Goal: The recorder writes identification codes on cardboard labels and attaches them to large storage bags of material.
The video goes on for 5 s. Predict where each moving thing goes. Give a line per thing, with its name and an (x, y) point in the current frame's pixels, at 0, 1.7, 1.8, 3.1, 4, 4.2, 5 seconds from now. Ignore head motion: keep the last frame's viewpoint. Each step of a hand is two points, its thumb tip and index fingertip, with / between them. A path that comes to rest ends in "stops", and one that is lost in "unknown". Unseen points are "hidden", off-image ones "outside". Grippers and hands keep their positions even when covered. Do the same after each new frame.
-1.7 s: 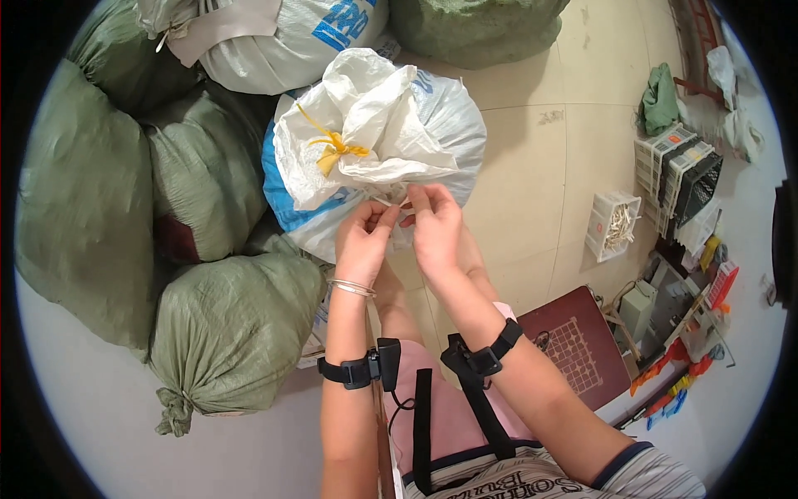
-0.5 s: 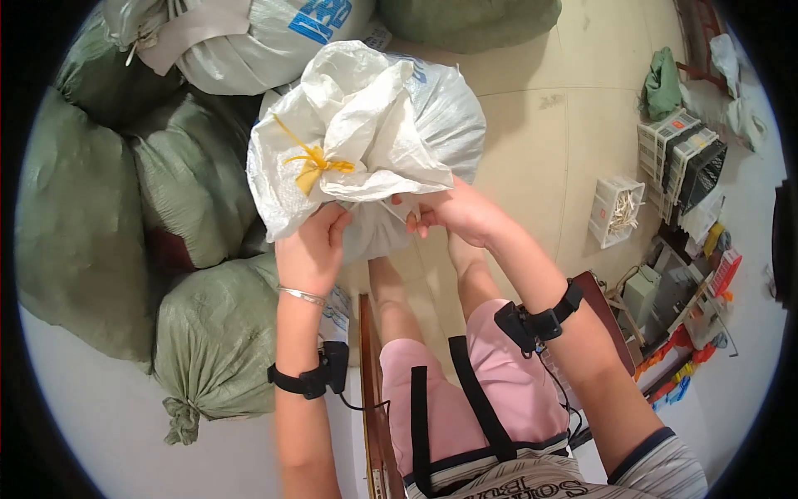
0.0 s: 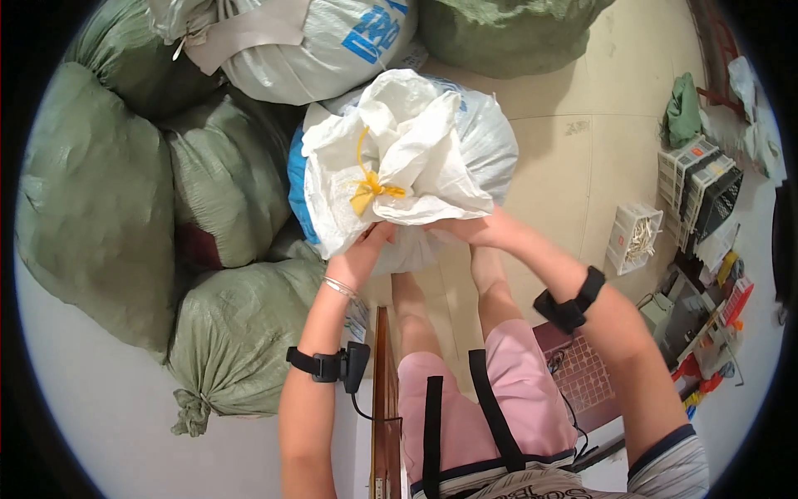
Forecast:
white and blue sack with yellow tie: (401, 168) (382, 170) (382, 170) (402, 167) stops
green woven sack: (509, 32) (509, 32) (509, 32) (509, 32) (509, 32) (509, 32) outside
left hand: (389, 216)/(390, 232) (392, 217)/(398, 214) (393, 218)/(399, 215) (543, 285)/(536, 251) outside/(384, 11) outside outside
right hand: (431, 219)/(421, 199) (410, 219)/(408, 223) (410, 219)/(408, 223) (686, 241)/(681, 241) unknown

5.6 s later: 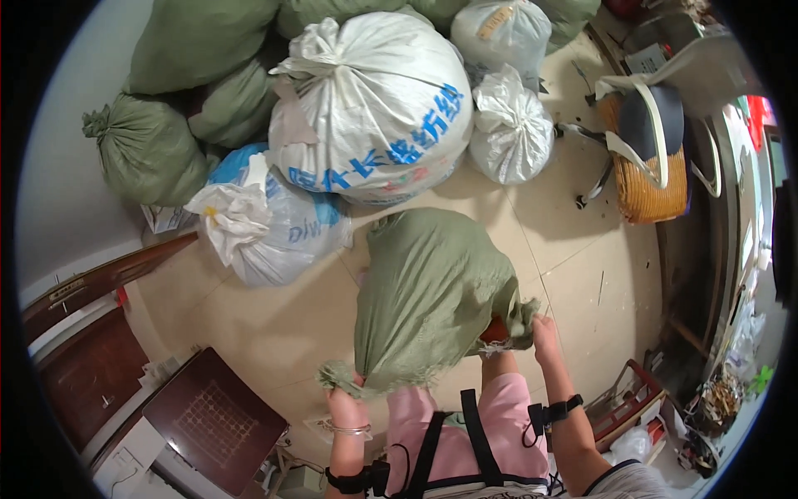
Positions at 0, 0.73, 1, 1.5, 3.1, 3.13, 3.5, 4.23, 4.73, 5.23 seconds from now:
green woven sack: (430, 293) (388, 261) (383, 264) (384, 263) (377, 270) (377, 271) (374, 273) (385, 266) (376, 264) (394, 273)
handwritten label with white tie strip: (532, 264) (497, 196) (398, 258) (414, 228) (435, 273) (438, 272) (429, 273) (419, 243) (394, 230) (380, 218)
left hand: (343, 374)/(347, 377) (296, 285)/(305, 276) (385, 275)/(386, 269) (407, 337)/(403, 321) (392, 324)/(394, 318) (393, 326)/(394, 318) (358, 335)/(346, 305) (389, 311)/(382, 290) (393, 303)/(369, 291) (385, 318)/(387, 305)
right hand: (531, 317)/(523, 324) (474, 238)/(465, 237) (406, 286)/(399, 274) (390, 278)/(386, 267) (410, 333)/(378, 306) (407, 331)/(383, 304) (386, 326)/(375, 305) (366, 322)/(358, 310) (346, 320)/(331, 299) (375, 263)/(378, 257)

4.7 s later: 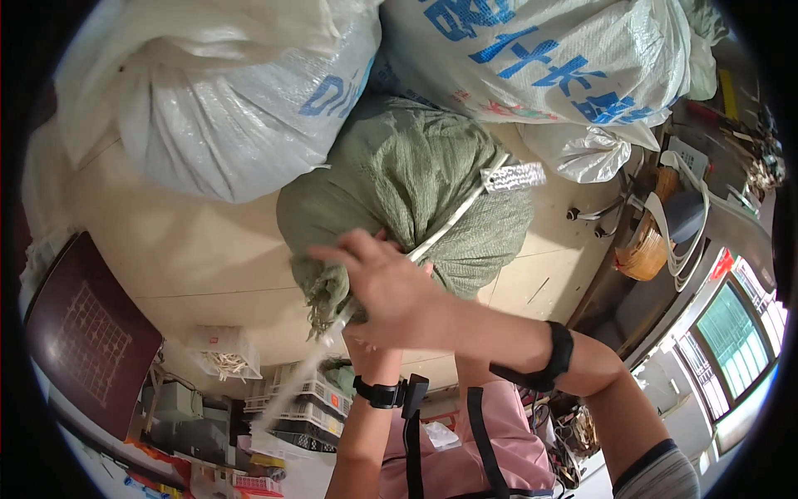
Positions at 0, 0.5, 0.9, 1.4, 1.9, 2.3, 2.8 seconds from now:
handwritten label with white tie strip: (501, 180) (470, 139) (473, 126) (470, 117) (450, 115) (467, 173) (485, 247)
left hand: (428, 281)/(391, 246) (380, 284)/(381, 260) (386, 285)/(371, 262) (381, 275)/(363, 248) (369, 286)/(367, 264) (381, 283)/(369, 266) (380, 279)/(377, 259)
right hand: (363, 308)/(338, 258) (444, 216)/(447, 205) (402, 267)/(395, 246) (433, 249)/(426, 238) (405, 262)/(400, 247) (544, 242)/(516, 245) (413, 322)/(403, 237)

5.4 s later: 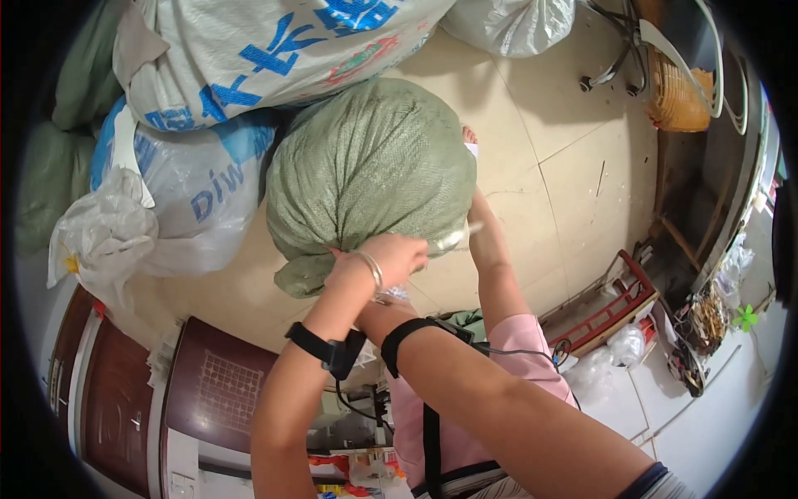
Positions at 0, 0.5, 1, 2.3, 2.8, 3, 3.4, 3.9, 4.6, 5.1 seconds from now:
green woven sack: (370, 175) (376, 169) (348, 187) (363, 184) (364, 180) (364, 182) (363, 182) (366, 180) (356, 184) (355, 187)
handwritten label with white tie strip: (446, 241) (449, 215) (392, 211) (397, 268) (397, 280) (402, 288) (397, 275) (415, 201) (386, 272) (393, 287)
left hand: (422, 264)/(415, 260) (308, 274)/(323, 258) (375, 268)/(370, 254) (388, 260)/(399, 260) (390, 260)/(399, 271) (386, 261)/(400, 268) (388, 254)/(398, 260) (364, 264)/(360, 267) (385, 264)/(396, 268) (376, 263)/(382, 265)
right hand: (367, 256)/(360, 247) (374, 253)/(371, 245) (362, 255)/(366, 245) (397, 273)/(397, 278) (390, 263)/(395, 261) (389, 252)/(395, 257) (395, 250)/(399, 248) (414, 212)/(418, 217) (388, 265)/(391, 265) (386, 258)/(385, 262)

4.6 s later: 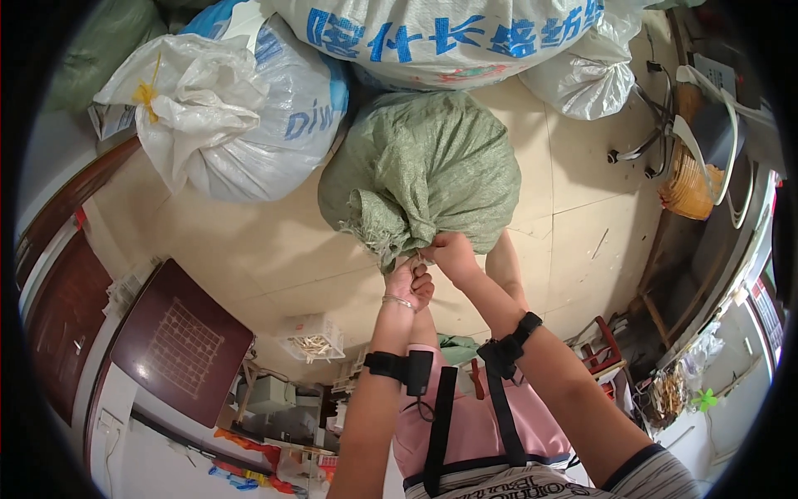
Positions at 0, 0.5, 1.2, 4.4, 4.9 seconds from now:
handwritten label with white tie strip: (420, 258) (424, 273) (439, 264) hidden hidden
left hand: (421, 251)/(431, 257) (415, 248)/(418, 251) (421, 241)/(413, 234) (176, 350)/(180, 343) (206, 337)/(206, 331)

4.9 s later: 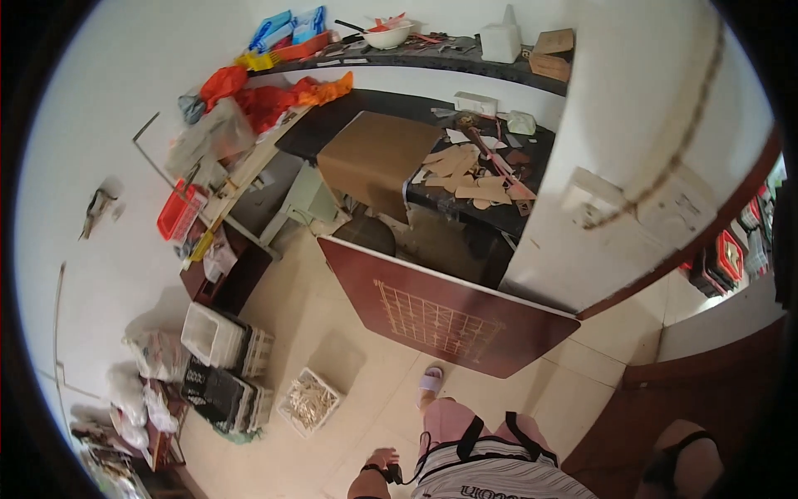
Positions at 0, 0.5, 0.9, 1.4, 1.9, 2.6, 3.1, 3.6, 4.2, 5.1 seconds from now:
bunch of tan cardboard pieces: (464, 175) (464, 175) (464, 175) (464, 175) (464, 167) (462, 164) (450, 155) (442, 142) hidden hidden
left hand: (396, 448)/(400, 448) (363, 335)/(368, 337) (364, 313)/(369, 317) (414, 198)/(417, 201) (471, 202)/(472, 194) (458, 194)/(449, 182) (438, 179)/(428, 168) (440, 281)/(436, 288) (477, 362)/(464, 353) (674, 271)/(661, 269)

